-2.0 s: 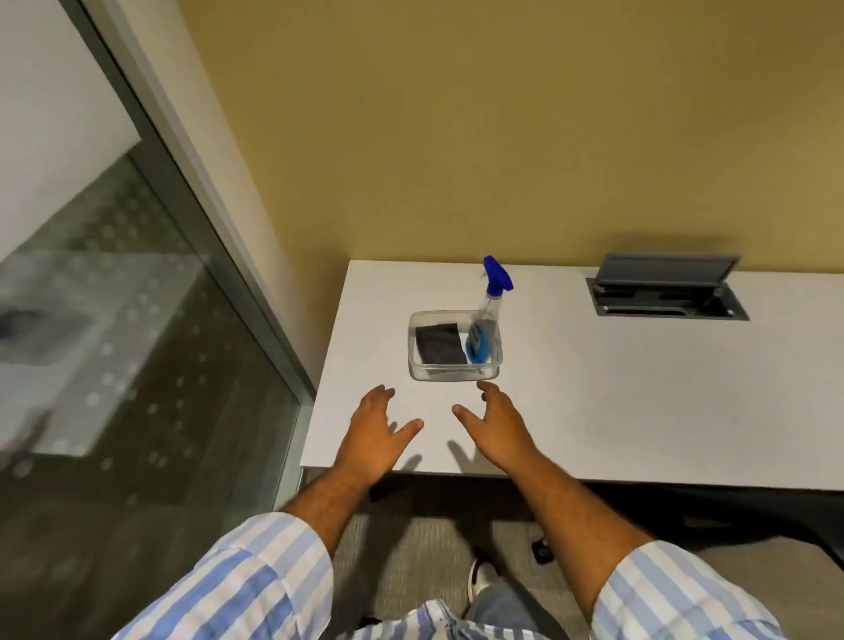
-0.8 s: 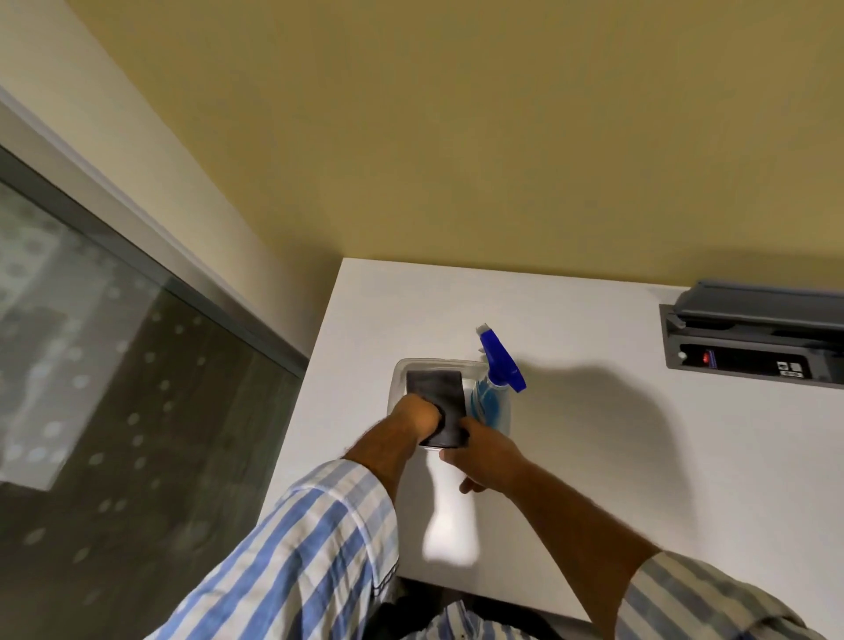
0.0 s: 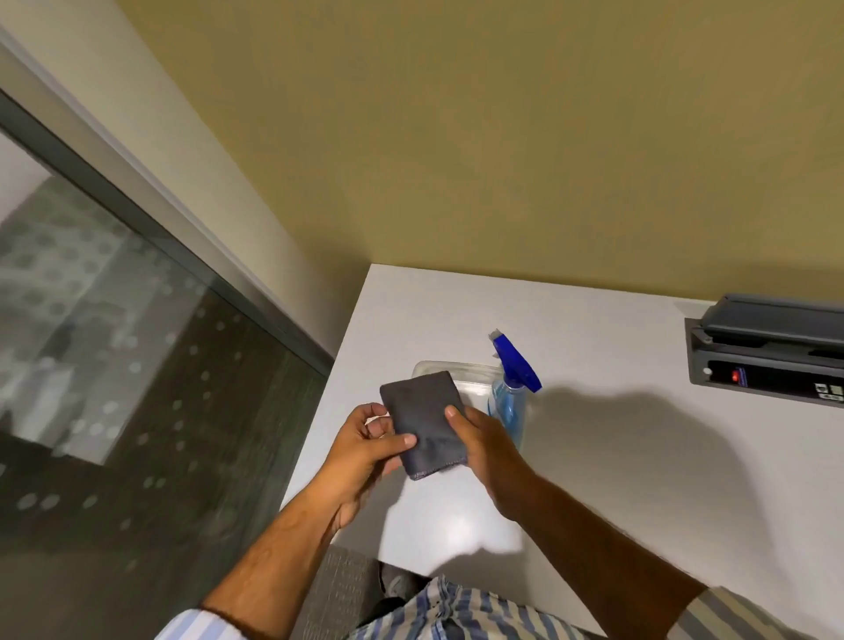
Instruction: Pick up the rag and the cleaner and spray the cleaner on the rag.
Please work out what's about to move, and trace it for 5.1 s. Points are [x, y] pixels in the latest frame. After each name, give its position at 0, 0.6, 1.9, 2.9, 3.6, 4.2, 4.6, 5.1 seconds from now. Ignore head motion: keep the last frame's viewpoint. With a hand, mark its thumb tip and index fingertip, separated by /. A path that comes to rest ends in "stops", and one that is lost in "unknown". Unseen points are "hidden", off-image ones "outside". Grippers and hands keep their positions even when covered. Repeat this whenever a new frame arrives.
gray folded rag: [426, 424] [410, 445] [356, 477] [204, 627] [190, 625] [182, 613] [170, 617] outside
spray bottle with blue trigger: [509, 392] [509, 392] [478, 406] outside outside outside outside outside
left hand: [417, 442]/[400, 416] [394, 428]/[403, 416] [316, 454]/[356, 440] [167, 586]/[241, 549] [151, 588]/[227, 549] [140, 580]/[219, 538] [122, 588]/[205, 539] [129, 602]/[216, 551]
right hand: [447, 404]/[436, 419] [441, 416]/[425, 428] [457, 373]/[451, 357] [216, 628]/[230, 618] outside outside outside outside

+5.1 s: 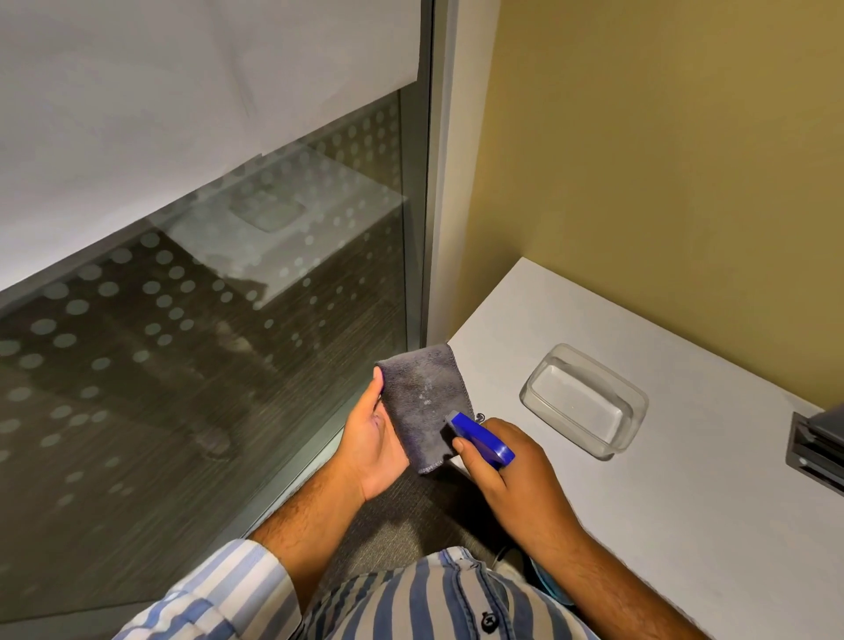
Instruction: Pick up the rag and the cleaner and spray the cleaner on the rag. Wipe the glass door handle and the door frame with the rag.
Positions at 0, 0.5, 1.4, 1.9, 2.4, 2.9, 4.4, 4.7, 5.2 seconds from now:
gray folded rag: [425, 405] [438, 412] [476, 416] [467, 444] [307, 615] outside outside outside outside
spray bottle with blue trigger: [516, 505] [548, 537] [688, 382] [660, 397] [650, 465] hidden hidden hidden hidden
left hand: [385, 370]/[427, 376] [392, 376]/[434, 381] [437, 393]/[476, 390] [410, 427]/[447, 410] outside/[266, 573] outside unknown
right hand: [459, 442]/[471, 460] [515, 456]/[511, 452] [667, 338]/[663, 338] [639, 358]/[652, 340] [551, 529]/[544, 533] outside outside outside outside

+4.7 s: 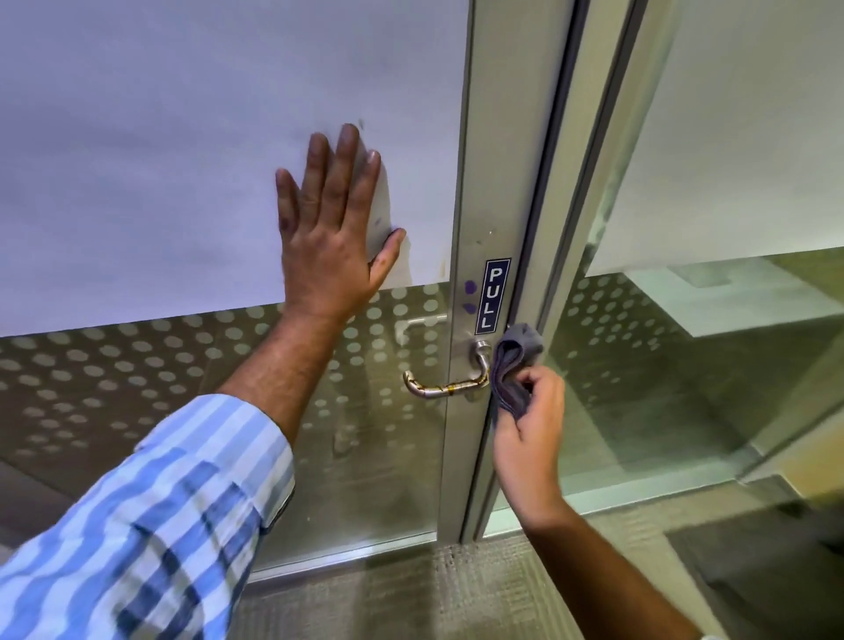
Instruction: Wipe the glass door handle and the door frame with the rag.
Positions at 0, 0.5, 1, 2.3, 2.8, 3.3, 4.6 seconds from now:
gray folded rag: [514, 368] [420, 374] [442, 387] [485, 390] [443, 412] [482, 334] [513, 410]
right hand: [506, 414]/[512, 380] [421, 419]/[417, 358] [467, 429]/[435, 379] [484, 410]/[487, 374] [429, 436]/[454, 390] [463, 393]/[474, 336] [537, 391]/[506, 395]

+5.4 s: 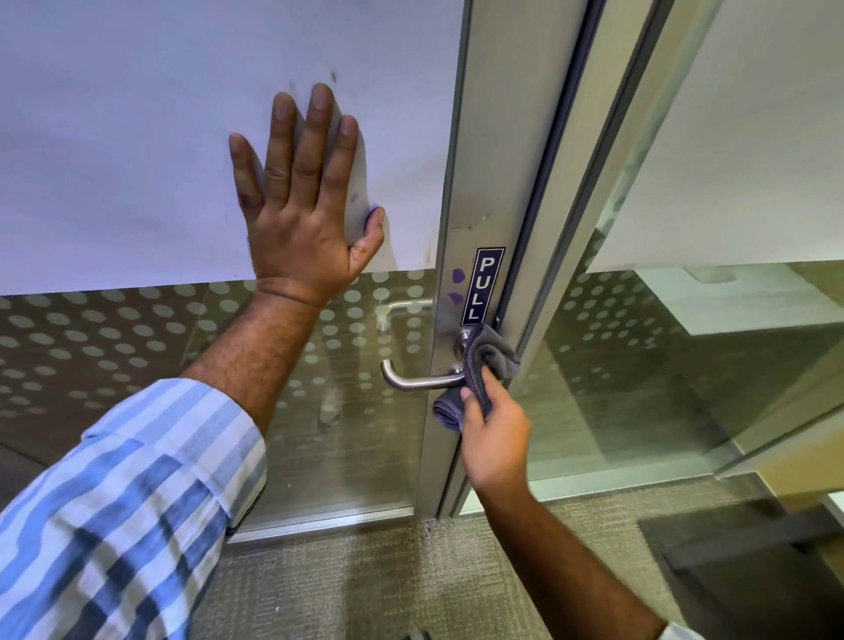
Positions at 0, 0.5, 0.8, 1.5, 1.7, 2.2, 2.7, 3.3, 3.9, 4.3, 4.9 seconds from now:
gray folded rag: [477, 373] [465, 415] [502, 353] [457, 284] [457, 280] [444, 327] [493, 310] [443, 274] [435, 311] [431, 350] [519, 312]
right hand: [469, 392]/[475, 364] [484, 413]/[462, 393] [484, 376]/[506, 335] [469, 342]/[468, 288] [459, 335]/[461, 282] [470, 372]/[445, 331] [533, 337]/[548, 280] [436, 314]/[457, 243] [443, 352]/[435, 302] [452, 360]/[436, 328] [571, 306]/[553, 288]

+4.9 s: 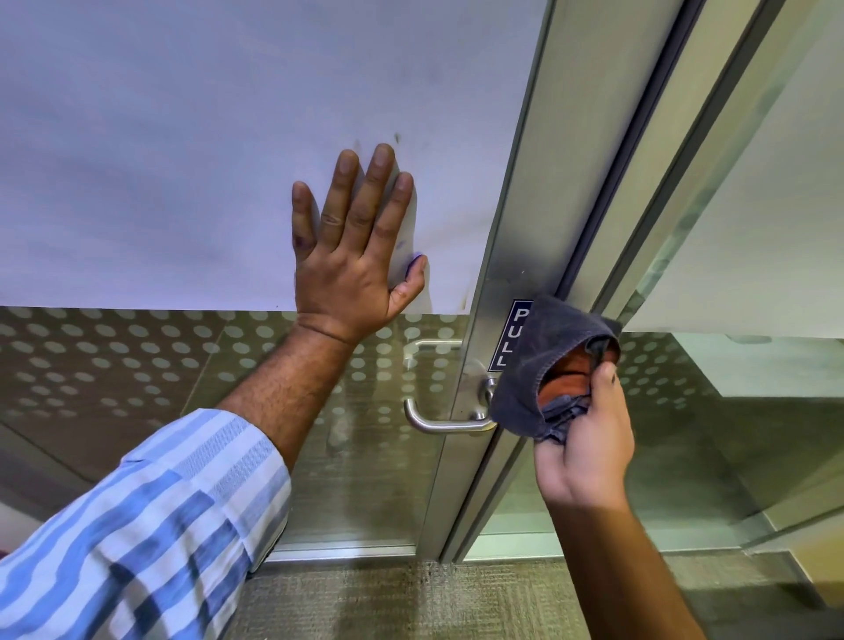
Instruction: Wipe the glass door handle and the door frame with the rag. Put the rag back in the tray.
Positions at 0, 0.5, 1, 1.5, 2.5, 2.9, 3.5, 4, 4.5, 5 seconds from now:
gray folded rag: [551, 367] [465, 382] [510, 536] [495, 630] [549, 603] outside outside outside outside outside
left hand: [409, 244]/[381, 173] [408, 245]/[383, 173] [408, 249]/[388, 172] [402, 318]/[389, 234] [519, 569]/[505, 549] outside outside outside outside outside
right hand: [607, 366]/[588, 346] [469, 388]/[477, 362] [541, 516]/[510, 509] [558, 600]/[503, 567] [552, 576]/[559, 539] outside outside outside outside outside

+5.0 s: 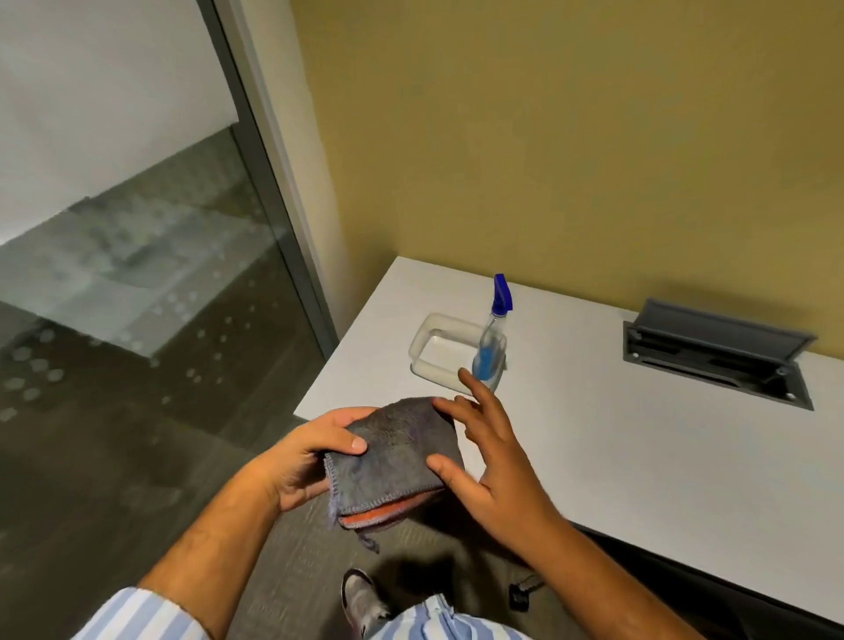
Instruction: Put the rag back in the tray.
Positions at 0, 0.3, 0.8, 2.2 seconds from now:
gray folded rag: [393, 463] [379, 380] [419, 350] [452, 330]
left hand: [369, 445]/[403, 424] [363, 359]/[385, 359] [411, 354]/[421, 338] [436, 343]/[438, 339]
right hand: [424, 453]/[424, 398] [419, 375]/[421, 333] [442, 336]/[449, 338] [441, 344]/[446, 342]

